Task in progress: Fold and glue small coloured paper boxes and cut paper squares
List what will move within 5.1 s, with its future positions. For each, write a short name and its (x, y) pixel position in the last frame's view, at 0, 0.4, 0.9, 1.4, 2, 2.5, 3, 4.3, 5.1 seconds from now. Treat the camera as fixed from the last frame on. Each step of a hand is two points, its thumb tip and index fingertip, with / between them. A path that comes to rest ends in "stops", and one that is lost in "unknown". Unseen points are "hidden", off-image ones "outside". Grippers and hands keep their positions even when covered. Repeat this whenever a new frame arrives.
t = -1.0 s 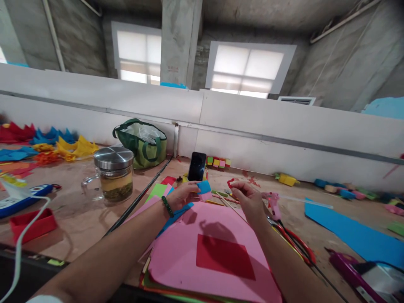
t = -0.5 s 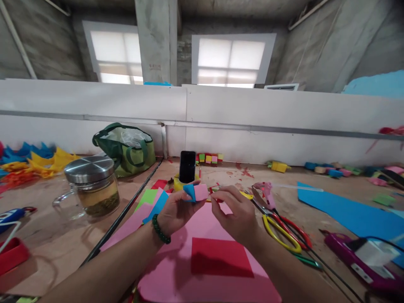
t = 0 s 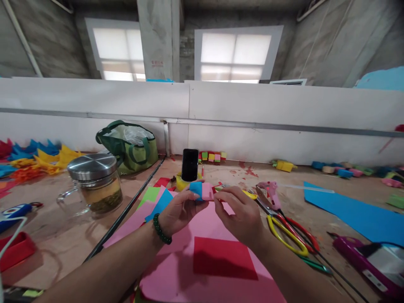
small folded red paper strip: (215, 194) (215, 189) (218, 185) (214, 188) (215, 192) (215, 194) (214, 195) stops
left hand: (199, 195)/(203, 182) (204, 195)/(202, 178) (195, 203)/(200, 185) (199, 199)/(197, 187) (208, 201)/(202, 185) stops
right hand: (219, 198)/(215, 199) (220, 194)/(216, 195) (221, 191)/(218, 193) (218, 195)/(214, 198) (220, 197)/(215, 199) (225, 201)/(215, 197) (222, 203)/(210, 198) (219, 205)/(207, 197) (223, 205)/(211, 198)

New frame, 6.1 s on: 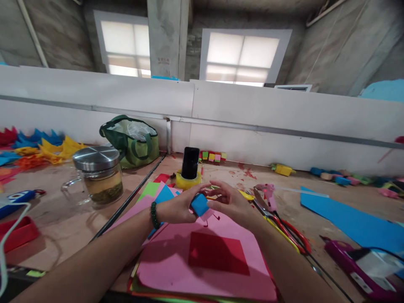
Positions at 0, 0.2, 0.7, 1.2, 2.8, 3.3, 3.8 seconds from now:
small blue and pink paper box: (202, 207) (202, 207) (208, 189) (208, 192) hidden (224, 158) (224, 158)
small folded red paper strip: (212, 220) (211, 221) (213, 202) (211, 206) hidden hidden hidden
left hand: (196, 217)/(216, 186) (196, 218)/(214, 185) (206, 201)/(205, 179) (204, 205)/(204, 181) unknown
right hand: (207, 203)/(207, 183) (205, 209)/(204, 185) (210, 190)/(215, 176) (209, 203)/(210, 182) unknown

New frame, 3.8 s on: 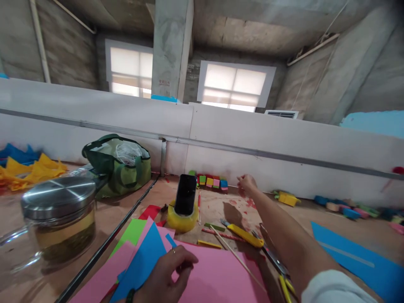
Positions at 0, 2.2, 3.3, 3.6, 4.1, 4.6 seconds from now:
blue paper triangle with pink offcuts: (144, 257) (147, 263) (152, 255) (154, 252) (158, 225) (150, 222)
notched blue paper offcuts: hidden outside outside outside (146, 295) outside
left hand: (188, 268)/(196, 266) (150, 289)/(148, 238) unknown
right hand: (234, 178)/(236, 177) outside outside outside outside (166, 264)/(175, 239)

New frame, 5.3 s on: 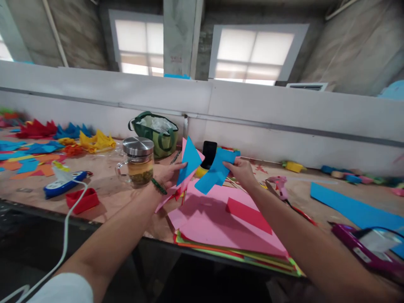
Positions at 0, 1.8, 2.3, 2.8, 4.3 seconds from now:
blue paper triangle with pink offcuts: (189, 160) (171, 145) (170, 144) (170, 145) (193, 173)
notched blue paper offcuts: (217, 170) (199, 184) (198, 196) stops
large red paper triangle: hidden (185, 181) (183, 185) (184, 182) (227, 188)
left hand: (190, 165)/(193, 163) (171, 149)/(172, 149) (170, 147)/(171, 148) (171, 148)/(172, 148) (191, 175)/(190, 174)
right hand: (221, 163)/(225, 168) (201, 178)/(201, 177) (180, 171)/(181, 170) (180, 168)/(181, 169) (232, 180)/(229, 180)

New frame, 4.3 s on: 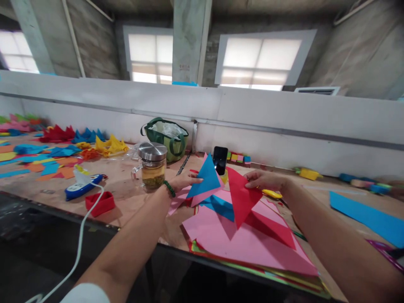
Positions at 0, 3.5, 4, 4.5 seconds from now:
blue paper triangle with pink offcuts: (205, 178) (177, 150) stops
large red paper triangle: (241, 195) (190, 158) stops
light green paper scrap: hidden hidden (190, 187) (198, 187)
left hand: (204, 180)/(203, 180) (189, 158)/(189, 156) stops

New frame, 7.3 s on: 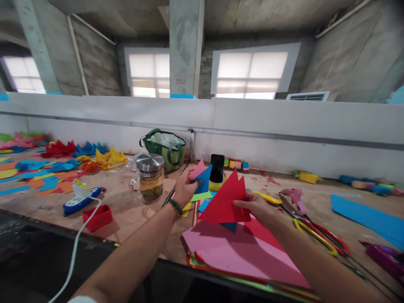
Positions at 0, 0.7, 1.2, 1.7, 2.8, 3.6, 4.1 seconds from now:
red paper rectangle: (262, 233) (262, 233) (262, 233) (261, 230) (267, 231) (229, 203) (184, 181)
blue paper triangle with pink offcuts: (201, 178) (201, 186) (191, 198) (180, 212) (180, 212) (180, 212) hidden
large red paper triangle: (226, 203) (218, 201) (204, 195) (189, 194) stops
red paper triangle: (230, 201) (223, 199) (206, 194) (192, 193) stops
left hand: (202, 181)/(199, 171) (208, 181)/(207, 184) (210, 187)/(209, 186) (190, 190)/(191, 186) unknown
right hand: (232, 202)/(232, 199) (223, 198)/(222, 193) (218, 191)/(217, 180) (268, 236)/(258, 224) (288, 243)/(264, 221) (230, 203)/(228, 197) (253, 243)/(245, 240)

